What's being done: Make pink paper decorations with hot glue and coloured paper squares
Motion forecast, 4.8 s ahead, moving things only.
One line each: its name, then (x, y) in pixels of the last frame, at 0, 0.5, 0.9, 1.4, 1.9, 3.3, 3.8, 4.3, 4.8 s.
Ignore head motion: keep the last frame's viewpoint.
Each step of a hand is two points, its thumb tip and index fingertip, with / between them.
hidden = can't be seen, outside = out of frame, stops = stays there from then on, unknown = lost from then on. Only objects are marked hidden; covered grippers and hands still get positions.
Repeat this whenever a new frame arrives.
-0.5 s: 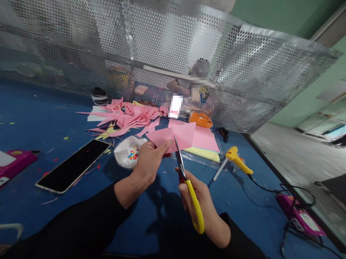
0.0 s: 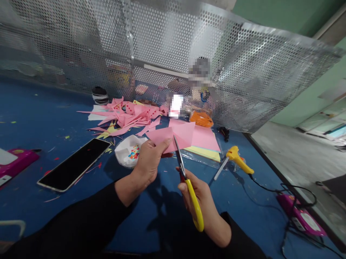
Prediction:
scissors with red and yellow handles: (186, 180) (186, 180) (185, 180) (184, 184) (205, 149) (205, 154) (205, 154) (206, 153) (209, 147)
folded pink paper piece: (172, 137) (171, 137) (170, 137) (160, 131) (176, 146) (182, 159) (180, 160) (182, 159) (177, 150)
left hand: (176, 139)/(171, 144) (177, 139)/(167, 147) (174, 139)/(166, 146) (164, 131)/(158, 136) (181, 145)/(173, 151) (185, 165)/(182, 162) (187, 153)/(180, 160) (186, 158)/(179, 161) (177, 147)/(170, 152)
right hand: (177, 183)/(172, 178) (175, 183)/(173, 181) (175, 184)/(175, 180) (174, 192)/(174, 178) (190, 149)/(197, 147) (190, 156)/(196, 149) (190, 157)/(197, 149) (191, 156)/(198, 148) (199, 146)/(201, 142)

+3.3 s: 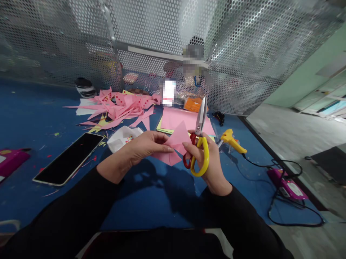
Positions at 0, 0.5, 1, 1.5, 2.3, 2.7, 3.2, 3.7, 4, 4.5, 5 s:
scissors with red and yellow handles: (198, 138) (198, 138) (199, 137) (202, 131) (189, 132) (190, 129) stops
folded pink paper piece: (174, 145) (172, 146) (174, 145) (169, 137) (167, 137) (167, 165) (166, 174) (169, 173) stops
left hand: (178, 150)/(175, 148) (179, 139)/(172, 146) (178, 144)/(172, 147) (169, 134)/(162, 140) (165, 135)/(159, 142) (170, 162)/(166, 166) (161, 166)/(160, 167) (167, 172)/(168, 174) (168, 170)/(168, 173) stops
right hand: (183, 142)/(189, 134) (182, 142)/(189, 134) (184, 141)/(191, 133) (191, 131)/(194, 127) (189, 128)/(188, 122) (183, 169)/(177, 161) (176, 173)/(173, 174) (177, 171)/(175, 174) (177, 170)/(177, 172) (177, 168)/(179, 172) (181, 169)/(180, 170)

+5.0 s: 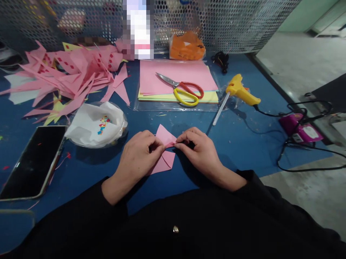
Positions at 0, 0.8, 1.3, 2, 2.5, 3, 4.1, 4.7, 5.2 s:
left hand: (164, 145)/(161, 151) (161, 145)/(158, 152) (169, 159)/(168, 150) (171, 164)/(168, 149) (153, 153)/(159, 144) (150, 163)/(162, 151) (155, 164)/(163, 150) (153, 158)/(158, 149) (153, 149)/(153, 138)
right hand: (177, 142)/(177, 144) (174, 141)/(177, 145) (174, 141)/(178, 145) (178, 162)/(171, 146) (174, 165)/(170, 147) (170, 167)/(167, 148) (176, 169)/(172, 147) (185, 147)/(178, 140) (171, 141)/(173, 143)

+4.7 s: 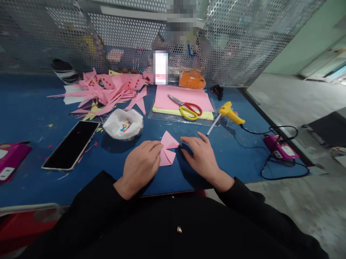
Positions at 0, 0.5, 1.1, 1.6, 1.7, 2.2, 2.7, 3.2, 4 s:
folded pink paper piece: (168, 148) (166, 148) (171, 146) (175, 152) (175, 152) (176, 147) stops
left hand: (159, 152)/(164, 147) (160, 146)/(160, 139) (168, 145)/(171, 138) (165, 138)/(171, 137) (160, 147)/(168, 146) (167, 155)/(169, 151) (166, 150)/(166, 151) (166, 150)/(166, 151) (163, 147)/(165, 149)
right hand: (184, 148)/(179, 141) (174, 143)/(175, 144) (181, 142)/(186, 124) (182, 148)/(180, 144) (185, 148)/(182, 144) (187, 145)/(185, 138) (186, 145)/(183, 139) (178, 143)/(175, 147) (177, 146)/(175, 149)

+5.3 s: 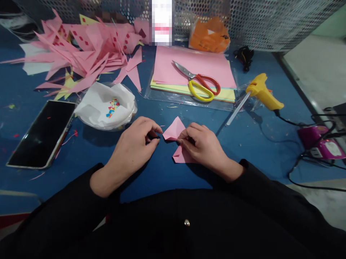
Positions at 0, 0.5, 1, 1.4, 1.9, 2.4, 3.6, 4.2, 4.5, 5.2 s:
left hand: (157, 138)/(164, 135) (165, 138)/(166, 140) (166, 137)/(166, 140) (165, 135)/(164, 140) (172, 147)/(176, 141) (175, 154)/(178, 141) (162, 157)/(170, 141) (168, 157)/(180, 141) (166, 155)/(175, 139) (170, 137)/(164, 134)
right hand: (180, 138)/(181, 142) (180, 138)/(182, 142) (180, 138)/(181, 143) (181, 138)/(182, 142) (180, 138)/(184, 143) (180, 138)/(183, 142) (189, 154)/(180, 141) (191, 152)/(180, 140) (191, 152)/(180, 140) (189, 154)/(177, 142)

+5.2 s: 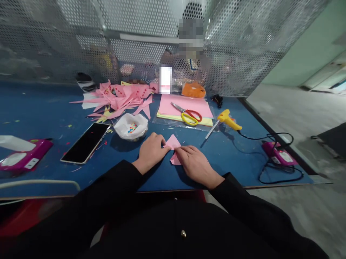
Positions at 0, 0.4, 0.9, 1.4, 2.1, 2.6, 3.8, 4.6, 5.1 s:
folded pink paper piece: (174, 148) (175, 148) (174, 141) (171, 134) (177, 130) (177, 126) (177, 129) (179, 131) (179, 135)
yellow hot glue gun: (228, 120) (228, 120) (228, 120) (228, 120) (228, 120) (228, 120) (225, 117) (203, 124) (200, 131)
left hand: (169, 147)/(165, 145) (172, 146)/(168, 147) (168, 137)/(166, 137) (171, 129)/(170, 134) (171, 129)/(168, 127) (177, 124)/(175, 126) (173, 126)/(169, 138) (171, 127)/(175, 130) (170, 127)/(175, 130)
right hand: (182, 158)/(174, 150) (183, 155)/(176, 147) (172, 135)/(173, 133) (172, 129)/(174, 130) (176, 128)/(179, 126) (176, 127)/(179, 124) (227, 122)/(229, 119) (198, 133)/(193, 128) (193, 137)/(195, 138)

